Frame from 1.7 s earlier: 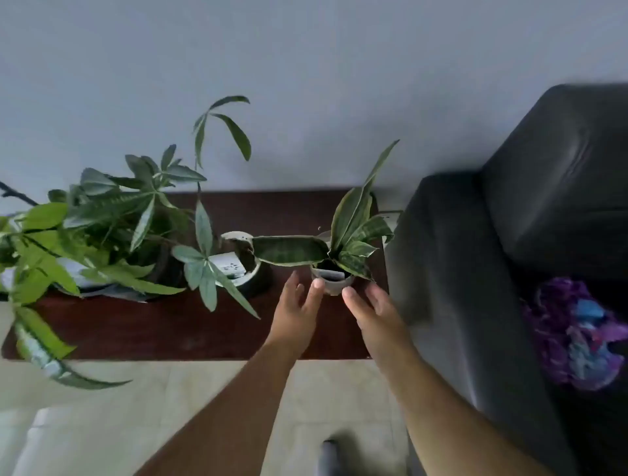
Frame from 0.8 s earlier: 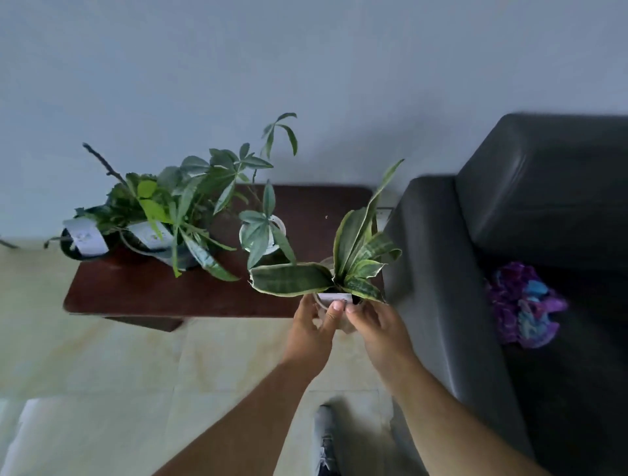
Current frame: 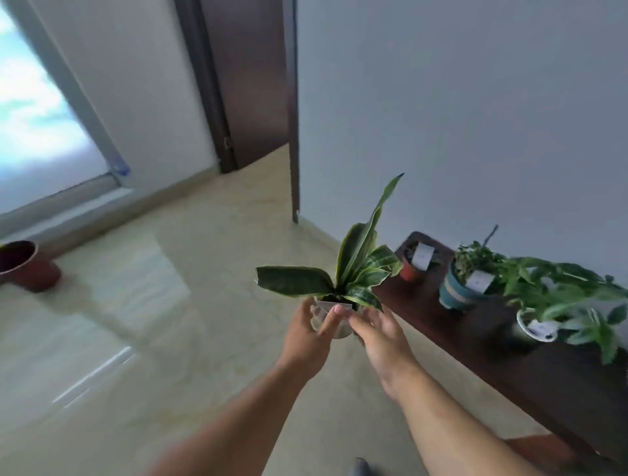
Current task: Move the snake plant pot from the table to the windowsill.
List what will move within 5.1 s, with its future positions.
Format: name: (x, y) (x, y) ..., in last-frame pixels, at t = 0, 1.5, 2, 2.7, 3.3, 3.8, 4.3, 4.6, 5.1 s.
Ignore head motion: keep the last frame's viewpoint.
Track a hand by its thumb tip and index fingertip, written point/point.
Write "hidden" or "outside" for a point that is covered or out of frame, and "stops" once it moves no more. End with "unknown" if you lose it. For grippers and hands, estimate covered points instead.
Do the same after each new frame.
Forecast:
snake plant in a pale pot: (339, 289) outside outside outside outside outside outside stops
left hand: (347, 310)/(335, 305) outside outside outside (3, 206)/(2, 218) (15, 214)/(13, 226) (23, 211)/(21, 226) outside outside
right hand: (347, 314)/(350, 308) outside outside outside (9, 208)/(8, 211) (17, 215)/(17, 219) (13, 208)/(19, 212) outside outside

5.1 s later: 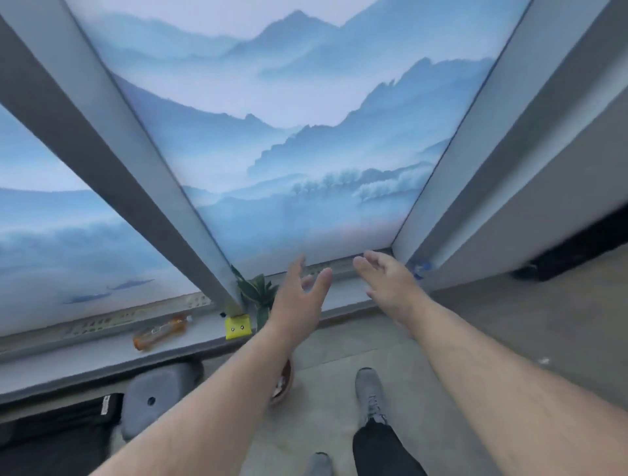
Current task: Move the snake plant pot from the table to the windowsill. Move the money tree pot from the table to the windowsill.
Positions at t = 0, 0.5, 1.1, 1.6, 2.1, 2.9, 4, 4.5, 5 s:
left hand: (332, 268)/(304, 249) outside unknown
right hand: (354, 258)/(365, 252) outside unknown

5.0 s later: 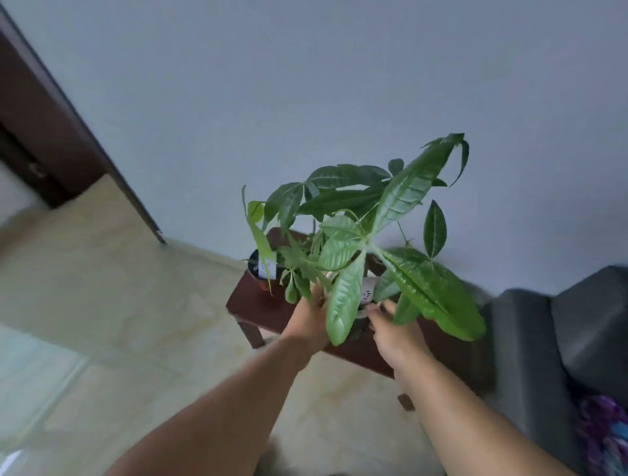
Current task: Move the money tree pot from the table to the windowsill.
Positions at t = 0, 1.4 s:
money tree in a white-rimmed pot: (353, 265) outside
left hand: (334, 286)/(343, 281) outside
right hand: (369, 305)/(367, 307) outside

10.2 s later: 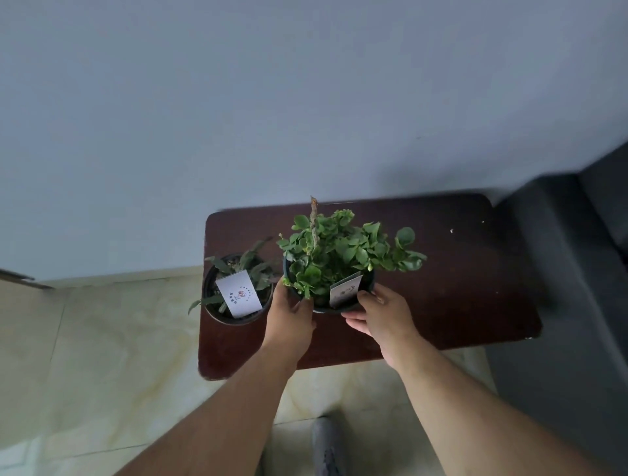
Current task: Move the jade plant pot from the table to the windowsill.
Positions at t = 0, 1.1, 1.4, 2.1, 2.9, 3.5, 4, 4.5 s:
jade plant in a teal striped pot: (331, 263) hidden hidden hidden hidden hidden outside outside

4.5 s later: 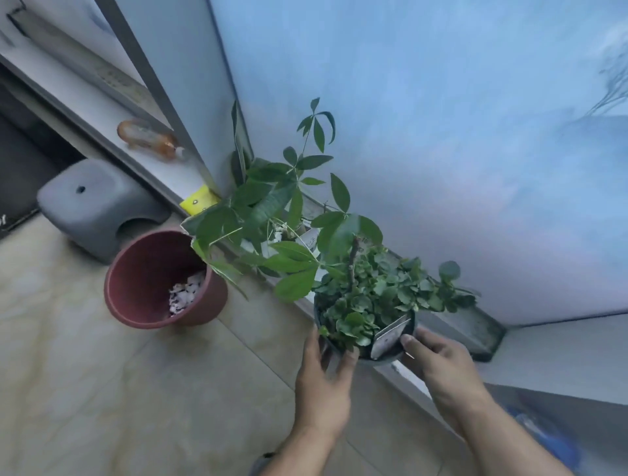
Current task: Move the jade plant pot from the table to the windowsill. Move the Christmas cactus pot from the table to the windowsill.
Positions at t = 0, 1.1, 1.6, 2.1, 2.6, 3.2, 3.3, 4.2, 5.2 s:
jade plant in a teal striped pot: (368, 306) (360, 291) (360, 291) (360, 291) hidden hidden hidden hidden hidden
left hand: (355, 350)/(326, 324) (357, 337)/(329, 321) unknown
right hand: (403, 340)/(389, 339) (415, 311)/(424, 312) unknown

